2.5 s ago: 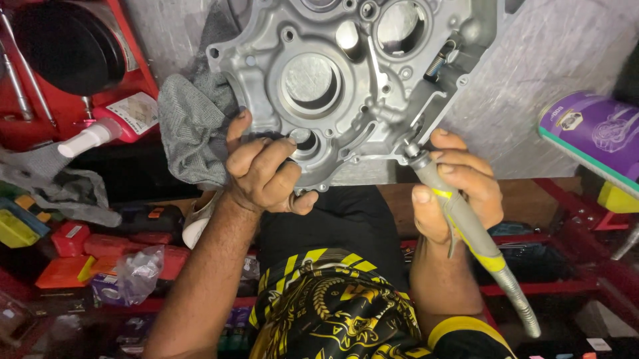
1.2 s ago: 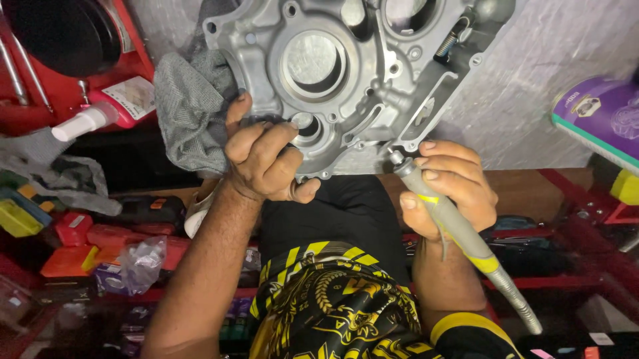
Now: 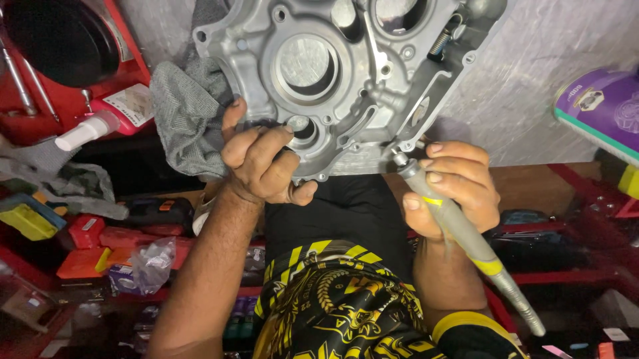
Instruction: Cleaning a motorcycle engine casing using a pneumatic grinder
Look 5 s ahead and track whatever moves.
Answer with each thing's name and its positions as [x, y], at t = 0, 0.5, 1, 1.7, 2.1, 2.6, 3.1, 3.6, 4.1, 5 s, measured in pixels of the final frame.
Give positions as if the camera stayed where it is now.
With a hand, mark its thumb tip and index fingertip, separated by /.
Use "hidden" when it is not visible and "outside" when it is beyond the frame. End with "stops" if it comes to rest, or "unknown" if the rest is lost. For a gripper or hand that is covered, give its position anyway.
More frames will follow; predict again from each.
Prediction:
grey and yellow pneumatic grinder: [460, 229] [470, 227] [478, 226] [477, 228] [473, 228] [480, 231] [486, 227] [489, 224] [510, 204] [509, 209]
right hand: [402, 195]/[428, 183] [418, 195]/[443, 181] [429, 198]/[453, 184] [427, 195]/[452, 186] [418, 194]/[443, 185] [422, 202]/[446, 191] [432, 199]/[453, 187] [436, 198]/[455, 186] [461, 172]/[486, 157] [458, 178]/[479, 165]

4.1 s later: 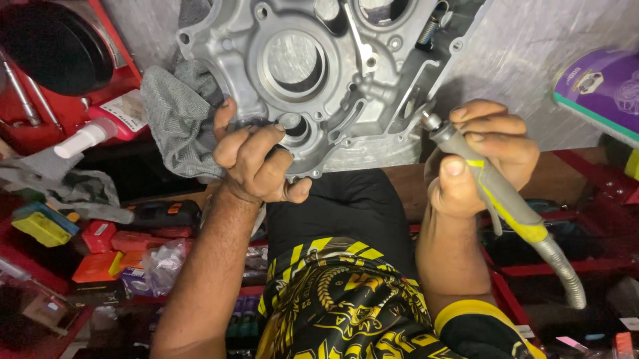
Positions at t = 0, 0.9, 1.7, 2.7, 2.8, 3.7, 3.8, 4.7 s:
grey and yellow pneumatic grinder: [503, 193] [504, 199] [487, 212] [529, 179] [518, 190] [525, 171] [524, 169] [513, 179]
left hand: [306, 187]/[283, 157] [320, 191]/[287, 155] [319, 189]/[288, 153] [307, 185]/[284, 156] stops
right hand: [452, 162]/[478, 146] [452, 169]/[473, 155] [430, 188]/[448, 174] [475, 140]/[500, 130] [464, 155]/[488, 140] [462, 124]/[491, 109] [460, 122]/[487, 109] [443, 140]/[471, 121]

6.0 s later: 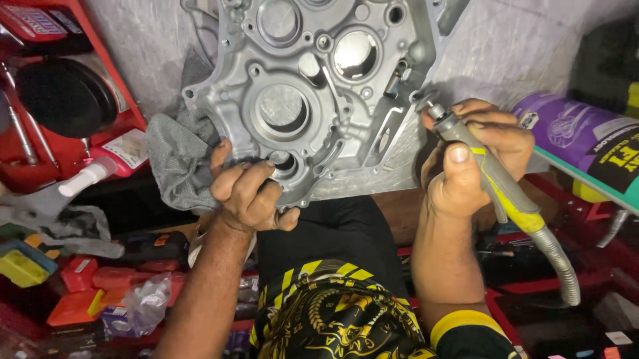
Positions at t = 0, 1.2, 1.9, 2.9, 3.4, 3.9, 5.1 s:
grey and yellow pneumatic grinder: [504, 185] [490, 193] [509, 190] [448, 217] [446, 215] [461, 210] [446, 217]
silver motorcycle engine casing: [312, 91] [311, 89] [311, 88] [285, 110] stops
left hand: [296, 214]/[274, 188] [308, 214]/[277, 185] [308, 217]/[276, 187] [389, 186]/[340, 123] [372, 167]/[334, 109] stops
right hand: [455, 149]/[480, 137] [439, 163]/[456, 149] [458, 159]/[476, 146] [403, 192]/[426, 175] [399, 191]/[422, 171] [412, 184]/[439, 166] [396, 199]/[418, 176]

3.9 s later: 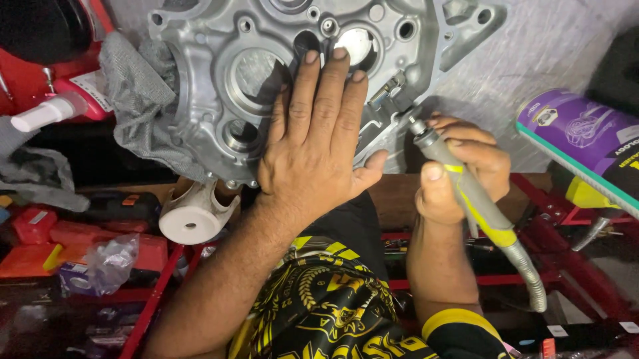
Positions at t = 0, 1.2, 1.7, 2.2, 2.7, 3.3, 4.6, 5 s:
grey and yellow pneumatic grinder: [478, 200] [463, 206] [501, 186] [484, 197] [479, 195] [479, 201] [511, 182] [493, 191]
right hand: [431, 167]/[461, 152] [413, 181]/[437, 160] [456, 150]/[480, 133] [431, 161]/[459, 148] [428, 160]/[455, 143] [425, 164]/[453, 148] [460, 139]/[482, 126] [441, 155]/[466, 141]

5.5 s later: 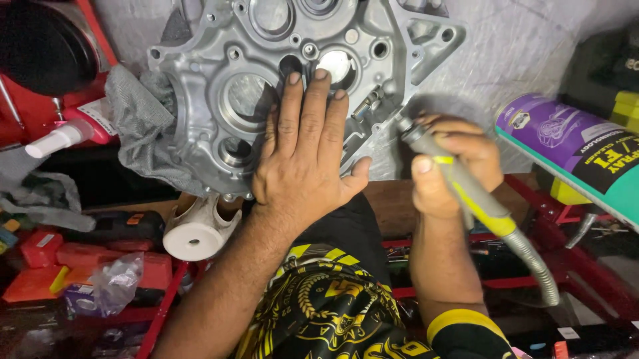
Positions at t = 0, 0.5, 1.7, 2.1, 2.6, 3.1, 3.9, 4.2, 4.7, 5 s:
grey and yellow pneumatic grinder: [475, 191] [486, 183] [466, 213] [452, 219] [466, 209] [458, 221] [456, 223] [459, 223] [464, 224] [463, 227]
silver motorcycle engine casing: [285, 87] [285, 87] [281, 104] stops
left hand: [365, 151]/[341, 92] [364, 153]/[341, 93] [317, 183]/[320, 141] [319, 180]/[320, 140] [316, 182]/[321, 141] [324, 182]/[321, 141] [319, 182]/[321, 141] stops
right hand: [423, 159]/[444, 143] [434, 148]/[454, 134] [414, 180]/[442, 164] [401, 189]/[422, 172] [411, 177]/[436, 160] [404, 191]/[423, 178] [402, 197]/[420, 183] [407, 195]/[425, 181] [414, 194]/[436, 179] [417, 196]/[442, 181]

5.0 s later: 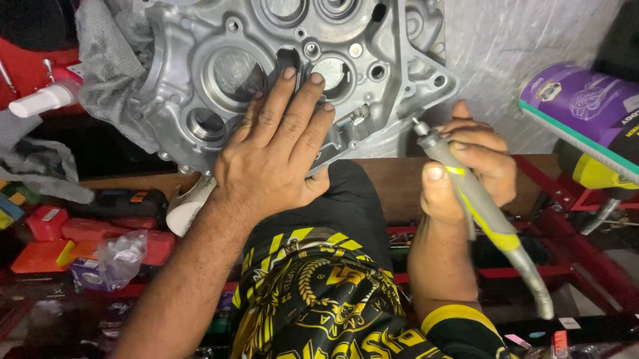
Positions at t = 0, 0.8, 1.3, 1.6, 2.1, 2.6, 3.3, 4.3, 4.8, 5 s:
grey and yellow pneumatic grinder: [481, 204] [467, 209] [457, 212] [476, 191] [470, 195] [472, 198] [485, 188] [489, 180] [481, 191] [481, 190]
right hand: [433, 169]/[461, 154] [418, 172]/[444, 159] [410, 177]/[430, 161] [424, 151]/[452, 135] [417, 154]/[441, 141] [420, 161]/[442, 148] [428, 143]/[456, 127] [426, 140]/[452, 123] [421, 149]/[443, 139] [425, 149]/[447, 134]

